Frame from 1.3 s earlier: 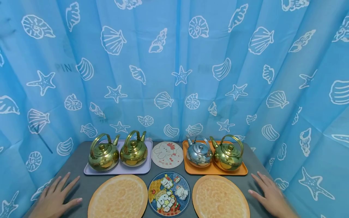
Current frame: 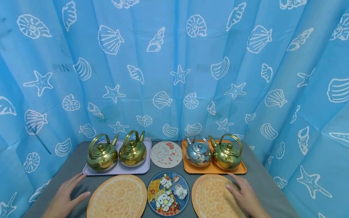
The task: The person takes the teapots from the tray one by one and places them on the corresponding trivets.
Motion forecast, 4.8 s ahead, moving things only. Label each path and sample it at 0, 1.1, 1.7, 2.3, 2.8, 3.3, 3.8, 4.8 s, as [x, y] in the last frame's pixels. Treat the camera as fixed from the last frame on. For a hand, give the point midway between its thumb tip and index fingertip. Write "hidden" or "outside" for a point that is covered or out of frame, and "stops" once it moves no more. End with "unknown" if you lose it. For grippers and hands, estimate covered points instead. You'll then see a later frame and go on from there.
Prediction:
left hand: [92, 182] [99, 172] [92, 164] [85, 152] [84, 144] [87, 141] [91, 141] [96, 143]
right hand: [230, 178] [201, 173] [188, 172] [180, 169] [171, 168] [166, 168] [158, 166] [153, 167]

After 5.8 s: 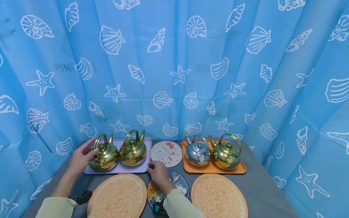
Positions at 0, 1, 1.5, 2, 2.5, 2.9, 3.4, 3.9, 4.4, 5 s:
large gold teapot: [104, 156] [104, 156] [102, 159] [102, 166] [106, 173] [109, 177] [111, 182] [114, 185] stops
left hand: [100, 142] [100, 145] [97, 147] [95, 151] [101, 156] [108, 160] [115, 165] [120, 168] [126, 171] [128, 174]

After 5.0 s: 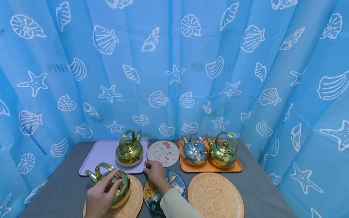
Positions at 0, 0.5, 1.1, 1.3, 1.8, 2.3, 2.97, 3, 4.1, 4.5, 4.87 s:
left hand: [123, 175] [118, 176] [107, 170] [103, 167] [93, 162] [88, 168] [89, 168] [88, 168] [85, 167] [87, 168] [88, 170]

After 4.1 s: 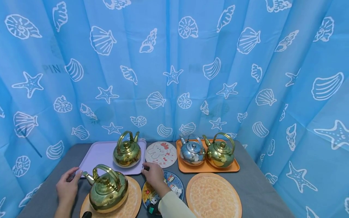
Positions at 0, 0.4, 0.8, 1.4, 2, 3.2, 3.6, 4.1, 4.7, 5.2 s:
right hand: [145, 167] [145, 167] [145, 167] [145, 167] [145, 167] [141, 166] [137, 160] [136, 151] [131, 148] [127, 143]

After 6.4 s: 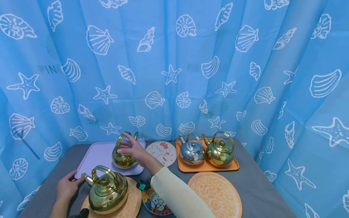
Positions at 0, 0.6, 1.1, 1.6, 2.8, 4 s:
smaller gold teapot: [126, 154] [128, 157] [129, 157] [129, 158] [129, 159] [137, 158]
right hand: [124, 141] [129, 140] [130, 143] [130, 144] [130, 143] [141, 141]

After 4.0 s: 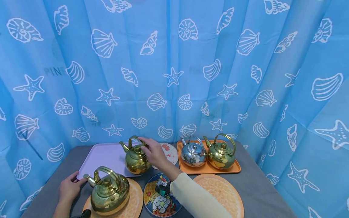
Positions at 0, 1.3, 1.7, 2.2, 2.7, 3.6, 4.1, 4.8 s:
smaller gold teapot: [139, 159] [156, 154] [159, 152] [161, 150] stops
right hand: [143, 142] [159, 139] [165, 136] [168, 135] [172, 137] [183, 147] [194, 152] [216, 161]

